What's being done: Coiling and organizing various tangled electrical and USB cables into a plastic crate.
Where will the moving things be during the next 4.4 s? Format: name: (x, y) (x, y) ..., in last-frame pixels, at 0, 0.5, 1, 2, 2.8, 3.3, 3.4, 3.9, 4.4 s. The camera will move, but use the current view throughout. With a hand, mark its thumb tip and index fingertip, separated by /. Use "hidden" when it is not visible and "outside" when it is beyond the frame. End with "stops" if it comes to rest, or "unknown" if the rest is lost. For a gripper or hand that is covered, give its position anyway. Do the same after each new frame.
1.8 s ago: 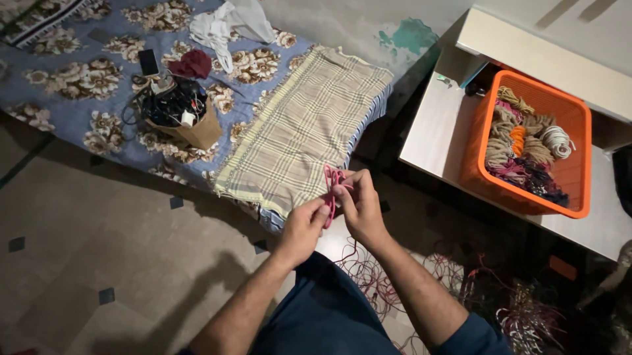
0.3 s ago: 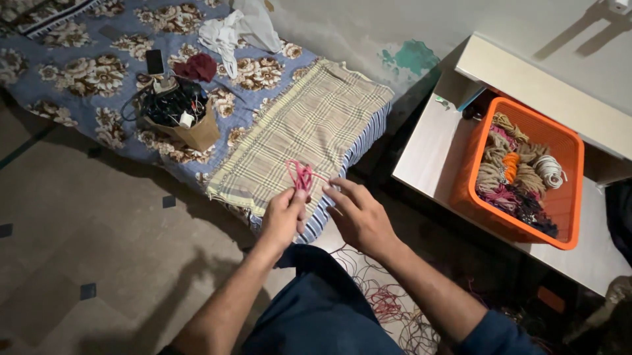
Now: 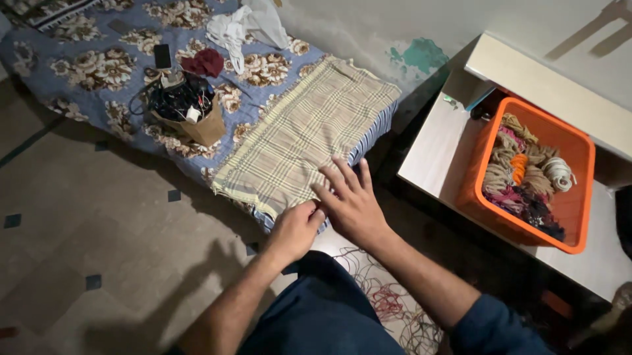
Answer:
pink-red cable: (314, 192) (329, 215) (323, 215) (345, 165) (346, 164) (357, 166) (367, 168) (402, 184) (333, 87)
left hand: (324, 210)/(318, 212) (330, 223)/(324, 220) (316, 223)/(309, 223) (337, 191)/(340, 185) (344, 182)/(341, 194) (357, 181)/(358, 197) (364, 183)/(371, 200) (395, 196)/(396, 222) (341, 93)/(347, 121)
right hand: (325, 205)/(316, 184) (333, 216)/(335, 211) (319, 227)/(324, 192) (359, 154)/(341, 135) (366, 150)/(364, 146) (371, 157)/(368, 153) (384, 158)/(376, 149) (415, 173)/(412, 173) (365, 224)/(353, 232)

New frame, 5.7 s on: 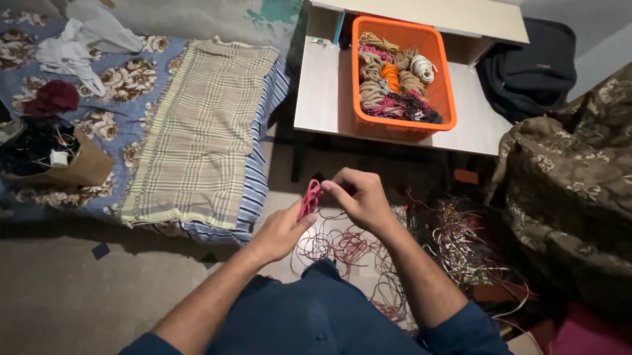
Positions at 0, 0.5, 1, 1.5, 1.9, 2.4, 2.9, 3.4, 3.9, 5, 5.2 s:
pink-red cable: (311, 198) (301, 184) (296, 191) (306, 201) (318, 224) (312, 209) (304, 238) (285, 209) (271, 188) (301, 191) (297, 193)
left hand: (316, 215)/(309, 206) (299, 195)/(304, 193) (305, 200)/(312, 201) (315, 209)/(312, 225) (336, 249)/(337, 256) (305, 214)/(304, 217) (321, 251)/(324, 261) (291, 230)/(287, 230) (290, 196)/(286, 205) (306, 200)/(309, 194) (302, 197)/(308, 206)
right hand: (326, 185)/(333, 187) (319, 181)/(313, 192) (315, 208)/(302, 192) (317, 197)/(303, 182) (306, 206)/(297, 206) (318, 189)/(313, 188) (305, 224)/(300, 214) (297, 236)/(301, 233) (308, 225)/(306, 210) (305, 212)/(307, 209) (296, 224)/(305, 205)

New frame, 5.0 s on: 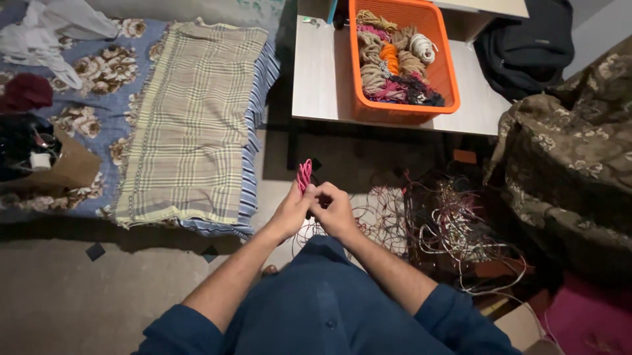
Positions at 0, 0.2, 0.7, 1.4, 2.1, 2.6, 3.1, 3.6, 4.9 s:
pink-red cable: (304, 177) (301, 181) (297, 214) (290, 246) (325, 181) (398, 84) hidden hidden (402, 84)
thin black cable: hidden hidden hidden hidden hidden hidden hidden (313, 222) (317, 183)
left hand: (310, 187)/(312, 180) (305, 184)/(311, 193) (298, 227)/(297, 229) (287, 251)/(287, 247) (298, 195)/(297, 160) (291, 205)/(291, 190) (297, 221)/(295, 218) (306, 225)/(304, 224) (314, 177)/(321, 185)
right hand: (309, 199)/(310, 196) (301, 211)/(309, 192) (296, 223)/(277, 204) (282, 243)/(282, 232) (330, 179)/(332, 179) (395, 89)/(406, 88) (350, 206)/(353, 203) (316, 229)/(313, 224) (326, 180)/(343, 158)

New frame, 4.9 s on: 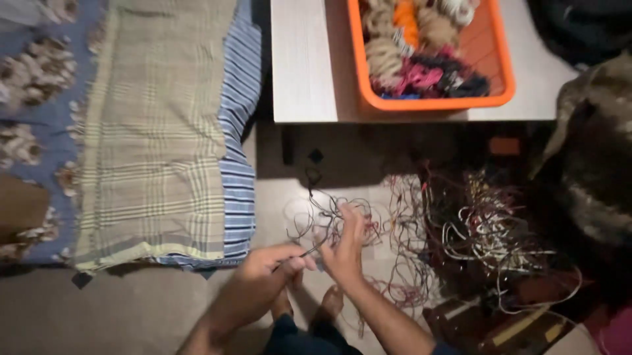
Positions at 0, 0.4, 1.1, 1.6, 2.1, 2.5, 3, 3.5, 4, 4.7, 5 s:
thin black cable: (304, 253) (305, 238) (318, 236) (326, 246) (324, 293) (337, 329) (373, 282) (317, 260) (392, 268) (376, 257) (411, 271)
left hand: (297, 258)/(309, 265) (284, 279)/(299, 280) (217, 224)/(247, 232) (302, 260)/(321, 258) (301, 254)/(320, 253) (280, 239)/(295, 281) (354, 305)/(400, 298) (306, 226)/(308, 219) (371, 280)/(370, 278) (366, 252)/(368, 266) (405, 291)/(395, 290)
right hand: (320, 234)/(340, 205) (314, 237)/(312, 213) (366, 261)/(339, 248) (334, 255)/(323, 251) (331, 293)/(328, 295) (342, 322)/(330, 334) (393, 299)/(376, 318) (368, 290)/(360, 278) (401, 284)/(400, 276) (423, 273)/(404, 271) (454, 240)/(427, 250)

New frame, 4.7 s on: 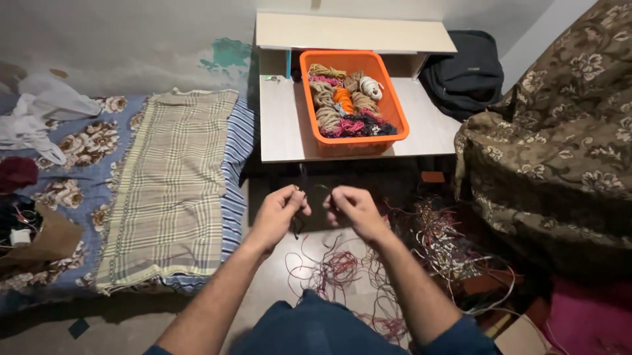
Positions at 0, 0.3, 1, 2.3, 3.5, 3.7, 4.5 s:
thin black cable: (309, 195) (326, 194) (311, 199) hidden (304, 210) (302, 202) (310, 204)
left hand: (303, 194)/(307, 207) (320, 199)/(319, 208) (310, 212)/(312, 215) (327, 224)/(328, 224) (300, 225)/(297, 227) (282, 203)/(284, 199) (299, 214)/(299, 210)
right hand: (333, 195)/(327, 203) (346, 173)/(336, 186) (320, 175)/(316, 176) (330, 158)/(308, 162) (314, 214)/(326, 205) (314, 199)/(324, 220) (323, 202)/(330, 206)

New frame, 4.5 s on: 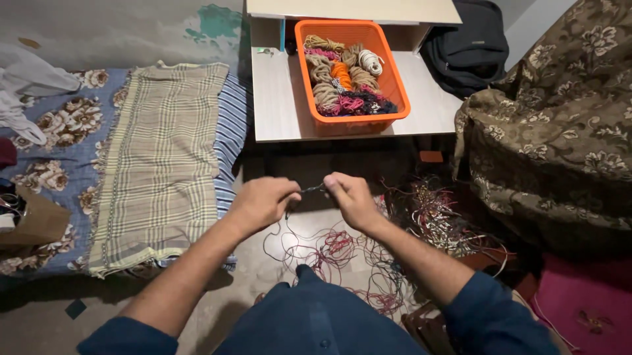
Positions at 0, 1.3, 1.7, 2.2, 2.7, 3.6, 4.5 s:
thin black cable: (311, 189) (297, 185) (304, 190) (303, 189) (297, 194) (299, 204) (327, 178)
left hand: (301, 200)/(300, 196) (289, 203)/(287, 209) (300, 216)/(287, 222) (286, 202)/(297, 211) (283, 200)/(282, 215) (290, 208)/(282, 205) (318, 184)/(326, 191)
right hand: (324, 188)/(331, 191) (325, 164)/(323, 169) (326, 164)/(324, 169) (328, 162)/(326, 166) (317, 172)/(316, 161) (306, 204)/(314, 202) (344, 171)/(329, 168)

